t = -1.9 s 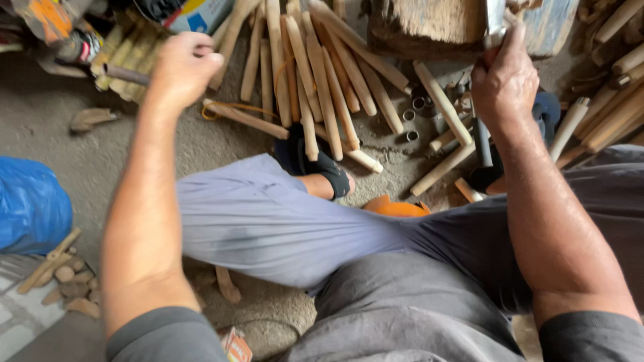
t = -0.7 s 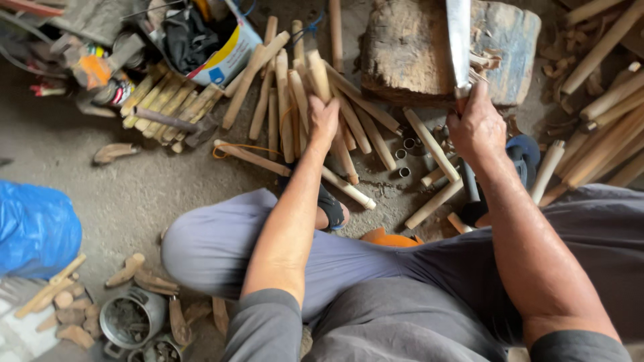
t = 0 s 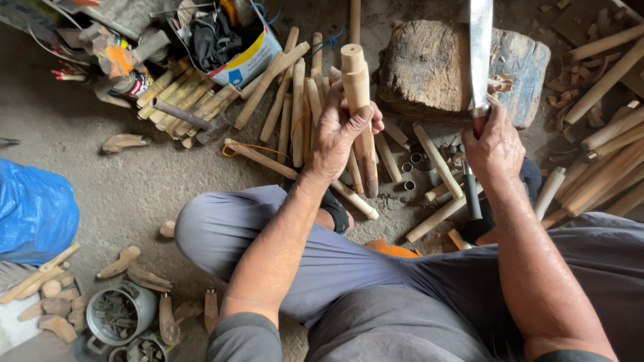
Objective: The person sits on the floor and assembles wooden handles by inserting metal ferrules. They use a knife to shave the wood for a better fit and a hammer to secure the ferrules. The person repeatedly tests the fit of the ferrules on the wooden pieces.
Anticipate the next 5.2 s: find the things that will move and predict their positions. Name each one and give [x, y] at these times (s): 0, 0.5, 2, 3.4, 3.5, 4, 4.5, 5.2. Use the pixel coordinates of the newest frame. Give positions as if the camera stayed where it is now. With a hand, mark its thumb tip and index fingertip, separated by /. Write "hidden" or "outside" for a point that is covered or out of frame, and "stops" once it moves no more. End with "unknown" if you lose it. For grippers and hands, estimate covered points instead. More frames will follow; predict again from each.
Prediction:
large knife with red-brown handle: [480, 96] [489, 94] hidden hidden hidden [497, 79] [505, 80] [493, 93]
tan wooden handle with dark butt: [360, 119] [367, 145] [378, 167] stops
pinkish-tan wooden handle: [262, 159] [262, 159] [275, 153] [245, 149] stops
pale yellowish wooden handle: [298, 113] [298, 113] [298, 113] [298, 113] [280, 113] [277, 81] [300, 36] [370, 84]
orange string: [245, 147] [245, 147] [245, 147] [251, 118] [251, 120] [257, 115] stops
left hand: [366, 111]/[365, 82] [356, 110]/[345, 110] [293, 160]/[281, 155] [291, 146]/[280, 135] [292, 147]/[281, 136] [289, 105]/[296, 107] [298, 69]/[319, 65] [352, 52]/[371, 57]
right hand: [466, 131]/[488, 120] [472, 132]/[507, 105] [512, 112]/[507, 123] [515, 107]/[513, 115] [518, 106]/[517, 115] [498, 112]/[503, 102] [490, 113]/[507, 106] [450, 138]/[449, 131]

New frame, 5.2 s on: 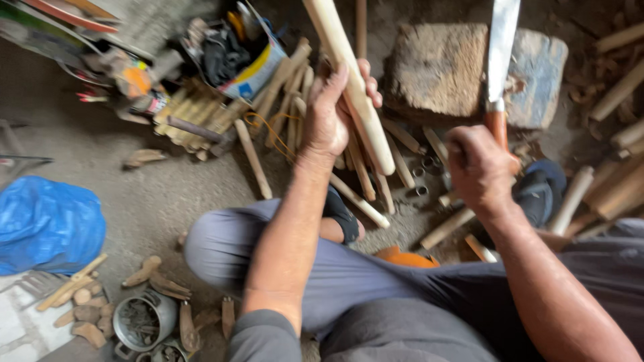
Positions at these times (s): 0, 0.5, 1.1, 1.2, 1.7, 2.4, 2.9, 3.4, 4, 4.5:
tan wooden handle with dark butt: [382, 186] [382, 186] [382, 186] [382, 186] [382, 186] [382, 186] [382, 186] [382, 186] [377, 147] [362, 130]
pale yellowish wooden handle: [352, 82] [340, 109] [334, 143] [347, 150] [408, 181] [374, 179] [240, 114] [203, 79] [261, 98] [302, 116]
short metal ferrule: hidden hidden [431, 157] [446, 135] [510, 133] [488, 145] [419, 166] hidden hidden hidden
left hand: [341, 47]/[362, 51] [322, 74]/[341, 68] [380, 104]/[381, 60] [387, 114]/[389, 64] [433, 165]/[445, 112] [436, 175]/[448, 126] [266, 98]/[250, 76] [255, 88]/[217, 68] [292, 99]/[279, 94] [338, 106]/[337, 97]
right hand: [454, 132]/[452, 124] [432, 188]/[432, 166] [428, 172]/[436, 154] [445, 153]/[452, 130] [498, 154]/[518, 117] [473, 157]/[487, 124] [414, 178]/[418, 158] [414, 167]/[416, 150] [374, 161]/[378, 154] [366, 130]/[356, 128]

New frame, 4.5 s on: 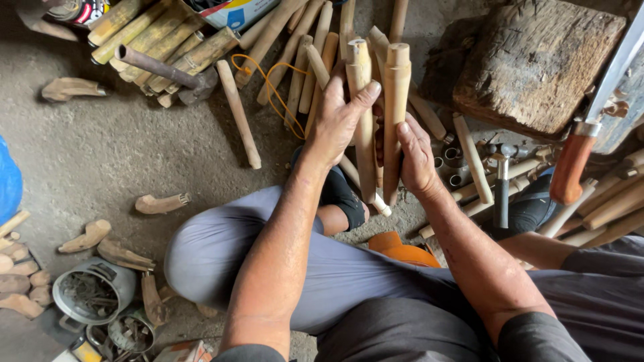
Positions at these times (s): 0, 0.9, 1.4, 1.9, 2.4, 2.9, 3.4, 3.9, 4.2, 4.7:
tan wooden handle with dark butt: [394, 123] [399, 124] [384, 130] [357, 133] [404, 123] [390, 162] [372, 169] [361, 166] [381, 172] [386, 187]
pale yellowish wooden handle: [362, 121] [359, 112] [305, 105] [269, 135] stops
shiny metal ferrule: hidden hidden hidden hidden [448, 156] [507, 152] [500, 176] [483, 177] [494, 168] [481, 180]
left hand: [374, 87]/[368, 68] [385, 94]/[372, 55] [326, 100]/[300, 70] [374, 88]/[374, 67] [435, 125]/[439, 77] [474, 181]/[476, 132] [464, 196]/[468, 147] [461, 199]/[466, 150] [471, 193]/[474, 142] [450, 198]/[454, 180]
right hand: [402, 125]/[382, 113] [406, 130]/[387, 121] [381, 137]/[382, 130] [412, 153]/[409, 142] [445, 158]/[442, 145] [492, 169]/[522, 136] [483, 184]/[505, 157] [472, 185]/[489, 159] [482, 176]/[496, 158] [492, 178]/[502, 179]

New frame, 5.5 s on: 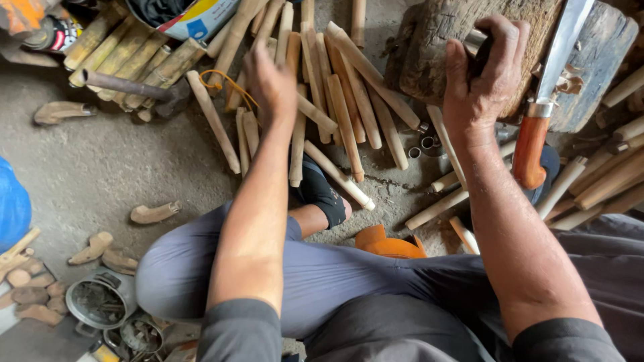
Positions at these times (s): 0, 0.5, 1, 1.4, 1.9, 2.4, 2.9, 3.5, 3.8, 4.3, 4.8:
long light-brown wooden handle: [359, 22] outside outside [422, 11] [529, 214] hidden hidden [423, 288] [535, 272] [581, 257] [531, 336]
shiny metal ferrule: [475, 42] [480, 71] [474, 63] [474, 79] [508, 145] [490, 161] [496, 163] [554, 135] outside outside [610, 182]
left hand: [281, 63]/[267, 41] [380, 26]/[363, 9] outside [378, 17]/outside [413, 94]/[405, 50] [428, 139]/[414, 86] [428, 178]/[411, 126] [447, 183]/[435, 146] [411, 221]/[395, 162] [366, 200]/[354, 170] [491, 242]/[492, 216]
right hand: [456, 50]/[482, 35] [459, 70]/[489, 51] [453, 57]/[484, 37] [447, 86]/[483, 56] [477, 157]/[527, 125] [461, 170]/[507, 146] [470, 180]/[512, 139] [529, 167]/[552, 100] [618, 152]/outside outside outside/[631, 132]

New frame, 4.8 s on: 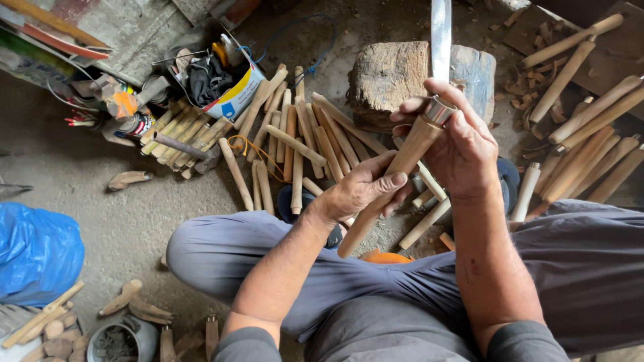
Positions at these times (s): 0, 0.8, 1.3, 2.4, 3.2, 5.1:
long light-brown wooden handle: [390, 183] [374, 177] [388, 194] [382, 199] [365, 196] [374, 210]
cream-white wooden handle: [296, 145] [296, 145] [296, 145] [296, 145] [296, 145] [311, 132]
shiny metal ferrule: [437, 111] [414, 111] [415, 171] [426, 172] hidden hidden
left hand: [400, 177]/[413, 174] [387, 174]/[396, 176] [397, 213]/[401, 203] [415, 195]/[408, 186] [368, 167]/[362, 172] [293, 115]/[301, 112]
right hand: [464, 117]/[434, 83] [430, 107]/[411, 100] [404, 176]/[417, 156] [421, 161]/[434, 166] [397, 86]/[391, 73] [381, 92]/[382, 77]

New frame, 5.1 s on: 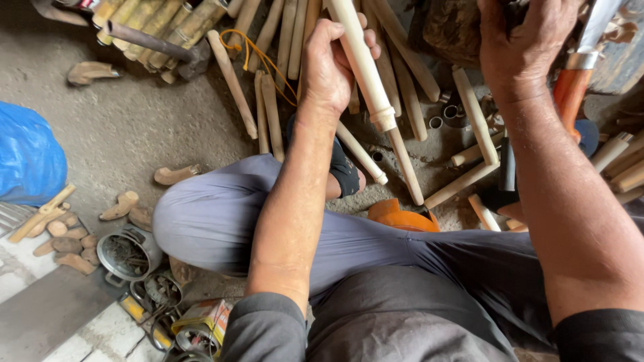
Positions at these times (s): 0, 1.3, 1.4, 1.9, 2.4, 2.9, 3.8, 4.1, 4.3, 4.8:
ball-peen hammer with black grip: [507, 156] [507, 156] [507, 156] [507, 156] [507, 156] [507, 156] [507, 156] [524, 139] [518, 139] [595, 264]
cream-white wooden handle: [360, 55] [372, 120] [379, 122] [441, 134] [642, 237] [556, 214] [585, 162] [625, 163] [635, 220] outside
shiny metal ferrule: hidden [490, 147] [484, 152] [555, 146] outside [516, 70] [511, 30] [505, 15] [503, 35] outside
left hand: [340, 26]/[352, 17] [334, 38]/[349, 53] [344, 38]/[353, 48] [394, 65]/[406, 72] [505, 113]/[533, 135] [539, 132]/[550, 27] [531, 84]/[531, 20] [547, 73]/[533, 13] [568, 81]/[544, 47] outside
right hand: [493, 5]/outside [465, 163]/[505, 137] [463, 165]/[504, 142] [529, 173]/[583, 132] outside [591, 82]/outside [564, 106]/[583, 113] [511, 126]/[534, 121] [503, 128]/[515, 133] [546, 187]/[547, 185]

